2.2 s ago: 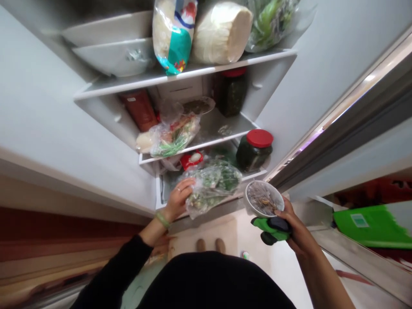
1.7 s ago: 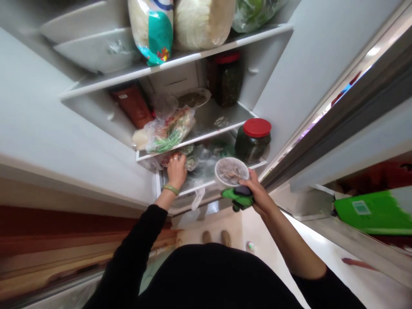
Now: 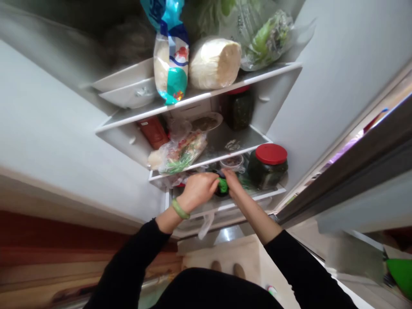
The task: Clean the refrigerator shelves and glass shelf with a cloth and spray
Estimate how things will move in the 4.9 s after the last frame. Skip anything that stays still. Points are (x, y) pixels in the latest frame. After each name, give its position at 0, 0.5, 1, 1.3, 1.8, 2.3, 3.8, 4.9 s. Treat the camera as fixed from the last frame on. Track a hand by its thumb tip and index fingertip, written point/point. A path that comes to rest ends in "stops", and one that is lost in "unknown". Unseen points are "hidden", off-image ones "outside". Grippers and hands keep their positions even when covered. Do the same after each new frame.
green and black cloth: (221, 185) (223, 195) (205, 189) (204, 193) (217, 200) (216, 210) hidden hidden
bagged plate of meat and vegetables: (183, 152) (186, 148) (201, 154) (202, 156) (208, 166) (211, 174) hidden hidden
left hand: (215, 178)/(217, 175) (194, 156)/(188, 142) (192, 153)/(178, 141) (191, 158)/(188, 149) (195, 163)/(193, 149) (194, 170)/(196, 159) unknown
right hand: (221, 168)/(222, 170) (222, 179)/(220, 179) (203, 168)/(201, 166) (202, 172)/(199, 169) (215, 177)/(211, 176) (213, 188)/(209, 184) unknown

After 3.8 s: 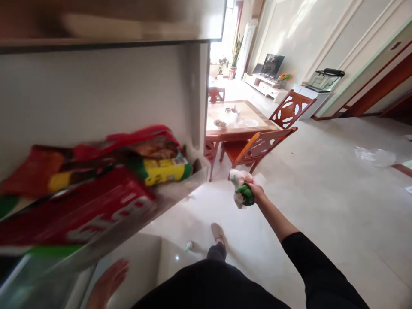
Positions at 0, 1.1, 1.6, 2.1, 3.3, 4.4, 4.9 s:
green and black cloth: (245, 194) hidden hidden outside outside outside outside

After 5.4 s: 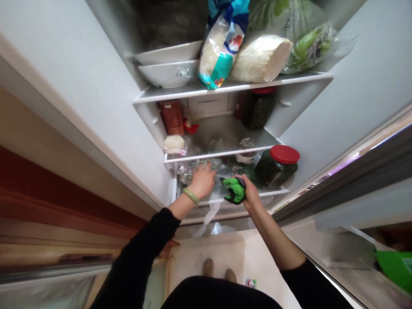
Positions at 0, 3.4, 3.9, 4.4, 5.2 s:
green and black cloth: (234, 190) (230, 185) (231, 184) (231, 168) (241, 177)
thin plastic bag with beige food: (191, 113) hidden (208, 122) (206, 142) (203, 186)
left hand: (211, 178)/(216, 170) (206, 119)/(204, 114) (202, 125)/(202, 122) unknown
right hand: (239, 172)/(234, 176) (229, 187)/(227, 182) (229, 187)/(227, 182) (230, 170)/(234, 162) (220, 205)/(214, 202)

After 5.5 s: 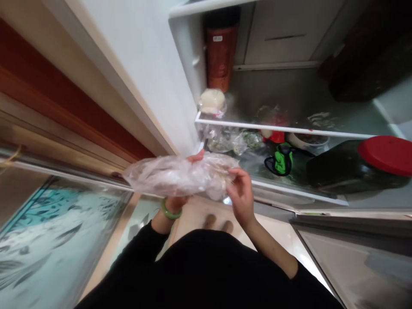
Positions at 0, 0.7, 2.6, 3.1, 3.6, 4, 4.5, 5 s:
green and black cloth: (280, 160) (280, 160) (280, 160) (280, 160) (276, 157) (274, 151) (273, 153) (272, 155)
thin plastic bag with beige food: (203, 176) (173, 196) (193, 196) (180, 196) (186, 189) hidden hidden hidden
white bun in plastic wrap: (212, 101) (212, 101) (212, 101) (212, 101) (212, 101) (212, 101) (220, 98) (234, 100)
right hand: (224, 186)/(227, 173) (195, 177)/(200, 181) unknown

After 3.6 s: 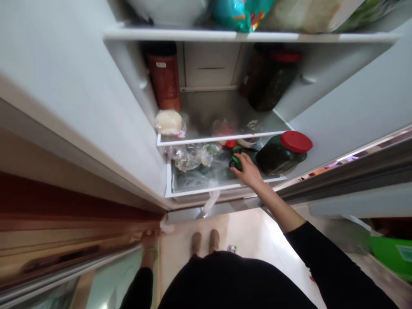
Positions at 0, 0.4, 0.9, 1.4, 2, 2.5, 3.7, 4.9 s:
green and black cloth: (237, 160) (234, 156) (234, 158) (233, 160) (233, 159) (233, 159) (273, 90) (198, 120)
white bun in plastic wrap: (169, 122) (169, 122) (178, 120) (195, 121) outside outside (128, 1) (128, 1)
left hand: (161, 217)/(163, 225) (175, 204)/(184, 194) (188, 125)/(173, 112) (201, 131)/(201, 113) (180, 15)/outside outside (196, 137)/(180, 122) (198, 137)/(178, 121)
right hand: (233, 167)/(235, 155) (235, 164)/(230, 159) (234, 164)/(229, 159) (233, 164)/(228, 159) (233, 164)/(227, 159) (233, 164)/(228, 159) (287, 99)/(277, 86) (205, 125)/(196, 121)

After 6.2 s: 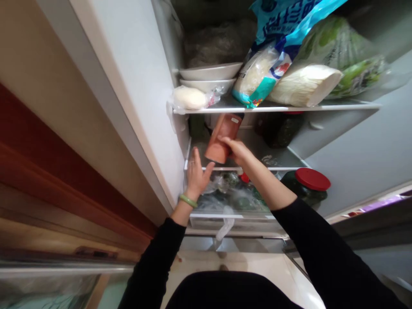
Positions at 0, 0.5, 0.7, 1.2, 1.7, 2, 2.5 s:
red-brown canister with black lid: (223, 137) (204, 171) (200, 187) (199, 192) (193, 183) (191, 189) (244, 184)
green square tin: (198, 127) (198, 127) (199, 129) (201, 133) (216, 141) (254, 168) (275, 192)
left hand: (214, 162)/(198, 147) (205, 181)/(202, 174) (210, 201)/(198, 188) (208, 209)/(195, 193) (207, 206)/(188, 185) (211, 214)/(196, 195) (249, 206)/(237, 184)
right hand: (216, 136)/(216, 136) (204, 125)/(208, 125) unknown

